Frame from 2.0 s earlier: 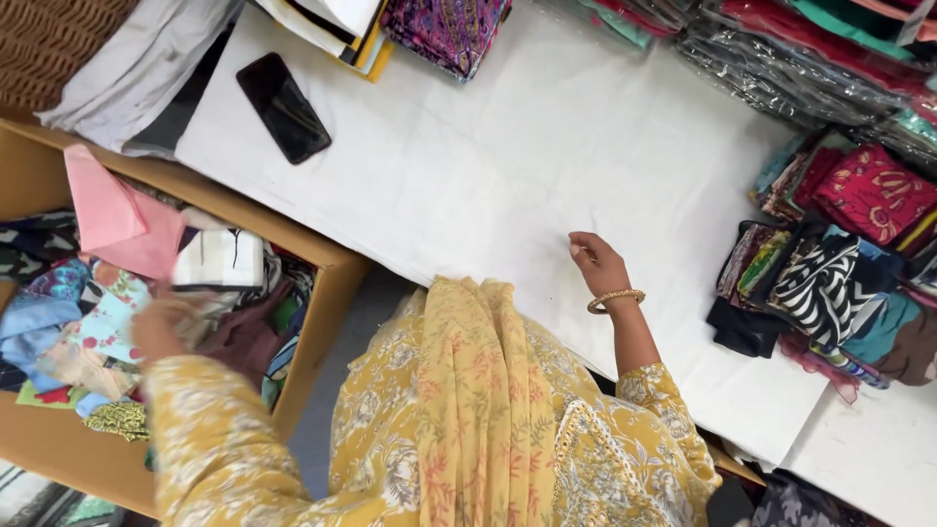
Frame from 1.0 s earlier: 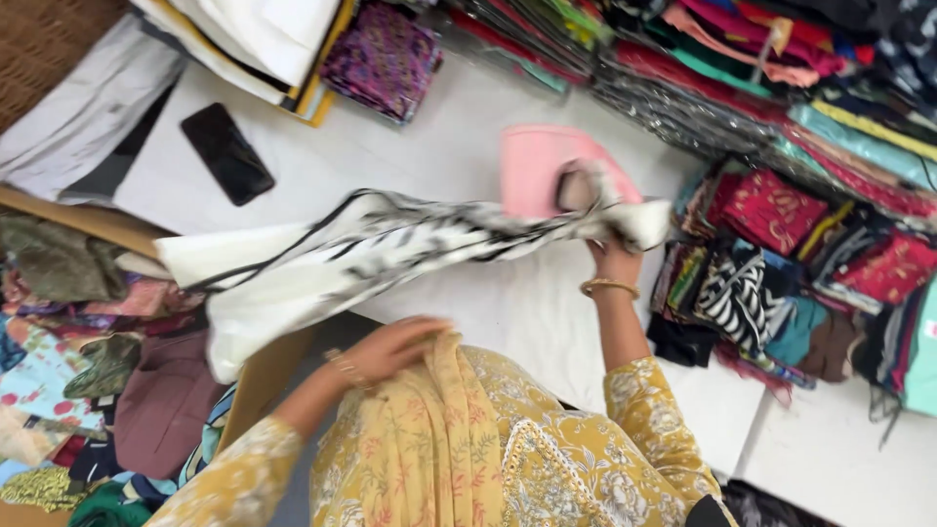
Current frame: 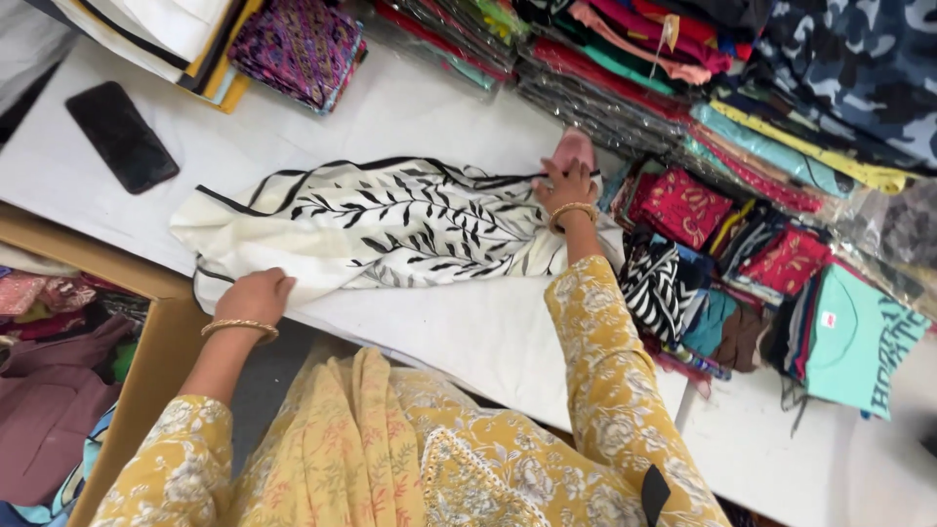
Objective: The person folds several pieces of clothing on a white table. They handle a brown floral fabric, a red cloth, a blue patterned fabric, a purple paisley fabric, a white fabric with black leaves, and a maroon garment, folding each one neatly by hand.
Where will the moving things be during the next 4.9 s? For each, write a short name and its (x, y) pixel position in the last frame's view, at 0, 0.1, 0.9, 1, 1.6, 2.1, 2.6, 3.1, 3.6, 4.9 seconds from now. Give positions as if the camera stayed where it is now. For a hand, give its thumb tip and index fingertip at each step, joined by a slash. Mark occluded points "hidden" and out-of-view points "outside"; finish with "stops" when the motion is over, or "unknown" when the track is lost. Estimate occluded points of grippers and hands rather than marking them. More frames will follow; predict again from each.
white scarf with black leaves: (403, 227) (408, 226) (415, 230) (417, 231) (447, 258) (504, 146) (473, 185) (436, 204) (427, 222) (438, 223)
pink cloth: (574, 149) (578, 150) outside outside (63, 353) stops
left hand: (292, 280)/(283, 285) (322, 279)/(315, 279) outside (0, 327)/outside (278, 210)/(287, 197) outside (79, 152)/(113, 150) (106, 207)/(112, 188) (97, 229)/(104, 222) (99, 233)/(68, 211)
right hand: (540, 182)/(550, 156) (538, 185)/(550, 164) (542, 230)/(539, 217) (538, 234)/(525, 211) (622, 289)/(631, 269) (836, 206)/(836, 188) (637, 358)/(638, 341) (587, 362)/(589, 354) (582, 371)/(589, 360) (612, 398)/(609, 393)

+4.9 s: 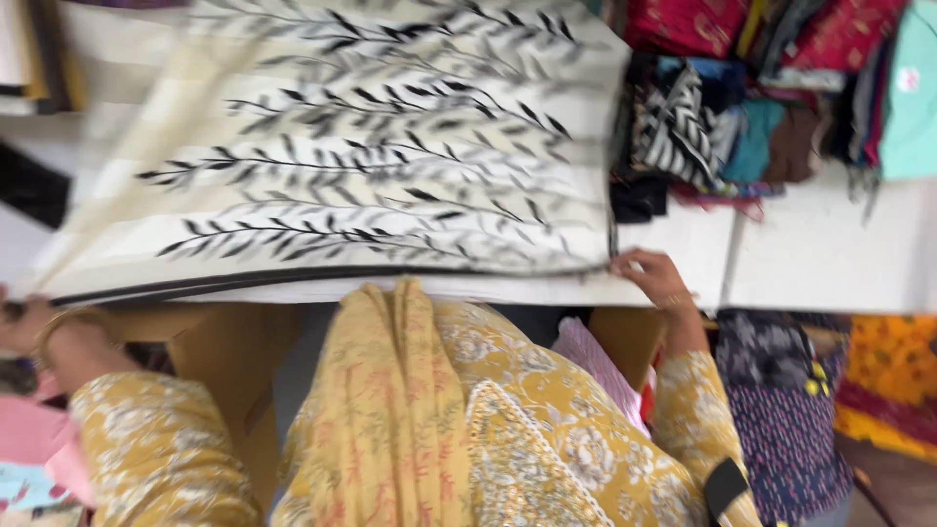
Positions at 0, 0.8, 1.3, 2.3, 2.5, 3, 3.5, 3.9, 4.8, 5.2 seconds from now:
white scarf with black leaves: (366, 146) (403, 127) (394, 109) (488, 152) (458, 95) outside (445, 121) (428, 198) (430, 164) (428, 168)
left hand: (36, 288)/outside (316, 184)/(303, 151) (430, 214)/(419, 184) (108, 32)/(59, 4) outside outside (239, 256)/(210, 247) (270, 329)/(257, 316) (293, 102)/(294, 83) (406, 165)/(408, 128)
right hand: (616, 270)/(611, 265) (503, 247)/(497, 240) (445, 206)/(445, 190) (898, 23)/outside outside outside (692, 253)/(695, 246) (626, 306)/(627, 299) (566, 81)/(579, 77) (442, 154)/(445, 114)

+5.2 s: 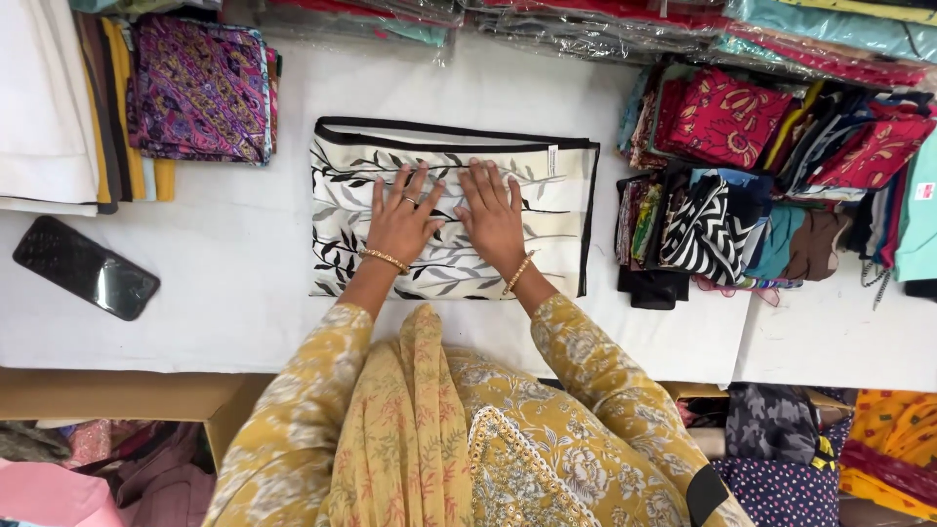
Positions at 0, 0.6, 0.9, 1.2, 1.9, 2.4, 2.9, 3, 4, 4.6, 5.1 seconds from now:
white scarf with black leaves: (451, 212) (445, 211) (442, 213) (444, 240) (445, 207) (457, 205) (451, 239) (451, 236) (449, 242) (448, 245) (436, 230)
left hand: (431, 211)/(434, 176) (322, 275)/(294, 266) (312, 281)/(298, 277) (298, 281)/(281, 255) (398, 226)/(396, 187) (349, 197)/(328, 184) (304, 246)/(328, 242) (280, 254)/(308, 237) (408, 239)/(401, 200) (383, 241)/(362, 198) (312, 230)/(290, 204)
right hand: (466, 201)/(471, 164) (555, 279)/(577, 274) (563, 287)/(572, 283) (587, 287)/(602, 265) (508, 213)/(510, 181) (571, 215)/(589, 203) (598, 271)/(578, 261) (615, 275)/(595, 262) (503, 235)/(521, 199) (553, 245)/(578, 215) (534, 227)/(550, 214)

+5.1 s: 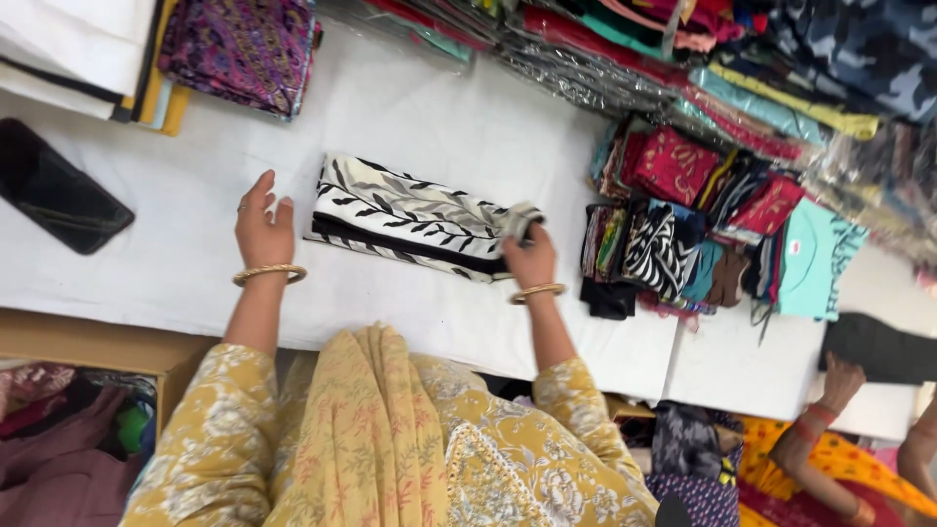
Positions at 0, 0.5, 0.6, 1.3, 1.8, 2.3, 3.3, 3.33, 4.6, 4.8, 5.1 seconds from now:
white scarf with black leaves: (425, 220) (406, 200) (403, 201) (420, 224) (400, 206) (208, 27) (197, 27) stops
maroon cargo pants: (61, 471) (61, 471) (61, 471) (61, 471) (61, 471) hidden hidden hidden outside outside (202, 279)
left hand: (293, 204)/(274, 174) (260, 163)/(319, 158) (302, 175)/(317, 156) (388, 217)/(374, 211) (391, 208)/(370, 183) (178, 25)/outside (196, 75)/(191, 35) (182, 100)/(178, 62) outside outside (359, 228)/(365, 162)
right hand: (504, 238)/(518, 229) (468, 207)/(475, 200) (479, 211)/(492, 206) (426, 223)/(441, 209) (431, 265)/(456, 219) (422, 270)/(445, 220) (421, 271)/(443, 220) (421, 271)/(443, 220) (433, 246)/(461, 198) (407, 254)/(421, 203) (388, 235)/(391, 174)

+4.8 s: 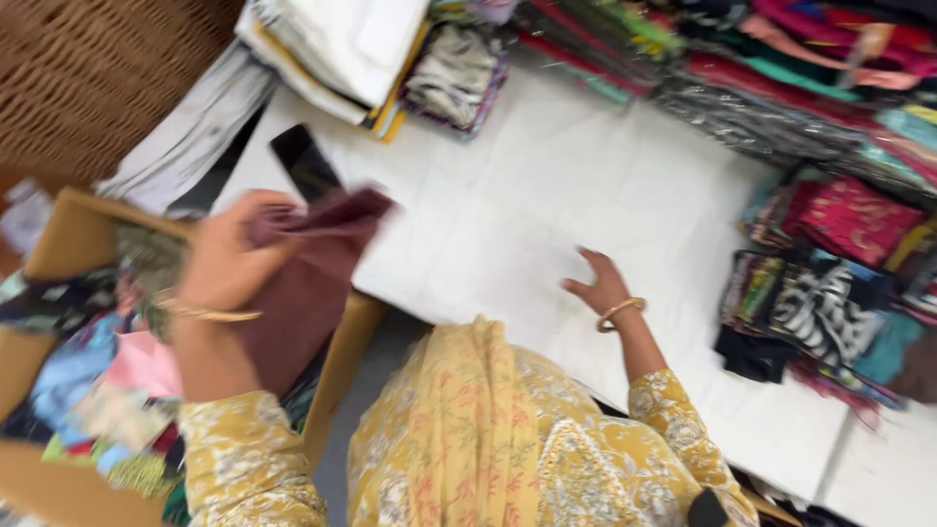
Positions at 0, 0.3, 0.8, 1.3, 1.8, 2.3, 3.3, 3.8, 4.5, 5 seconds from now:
maroon cargo pants: (305, 285) (409, 267) (557, 273) (565, 265) (521, 265) (545, 258) (527, 268) (589, 285) (579, 291) (577, 296)
left hand: (297, 243)/(294, 208) (552, 234)/(577, 175) (429, 253)/(416, 212) (436, 204)/(449, 162) (399, 201)/(383, 185) (373, 207)/(382, 193) (398, 228)/(411, 197) (550, 295)/(574, 264) (514, 271)/(494, 259) (497, 264)/(491, 257)
right hand: (559, 286)/(580, 242) (562, 253)/(575, 201) (688, 327)/(703, 331) (737, 315)/(738, 310) (670, 308)/(672, 303) (734, 358)/(740, 350) (672, 330)/(685, 304) (636, 301)/(627, 295) (590, 281)/(605, 287) (594, 306)/(604, 304)

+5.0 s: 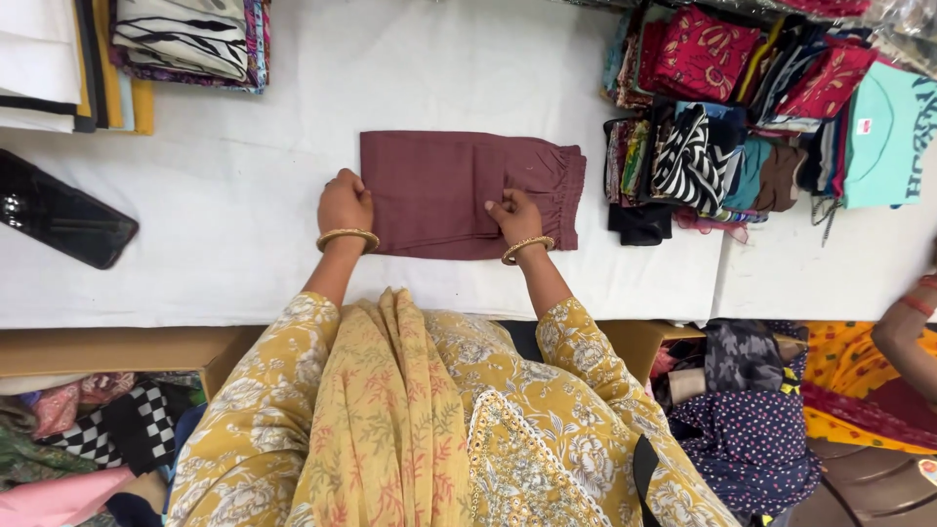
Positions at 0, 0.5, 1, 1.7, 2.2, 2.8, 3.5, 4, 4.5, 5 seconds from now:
maroon cargo pants: (468, 195) (498, 196) (400, 178) (432, 195) (468, 195) (433, 192) (403, 194) (417, 199) (439, 205) (121, 18)
left hand: (367, 193)/(356, 187) (407, 198)/(420, 184) (152, 168)/(238, 158) (351, 187)/(314, 136) (334, 202)/(333, 160) (341, 211)/(332, 157) (330, 181)/(336, 167) (373, 210)/(361, 180) (409, 204)/(391, 183) (43, 40)/outside
right hand: (487, 203)/(497, 195) (442, 186)/(425, 152) (543, 157)/(552, 123) (444, 212)/(456, 197) (586, 201)/(588, 186) (531, 206)/(546, 196) (432, 184)/(432, 174) (452, 206)/(463, 195) (476, 204)/(473, 197) (484, 200)/(477, 197)

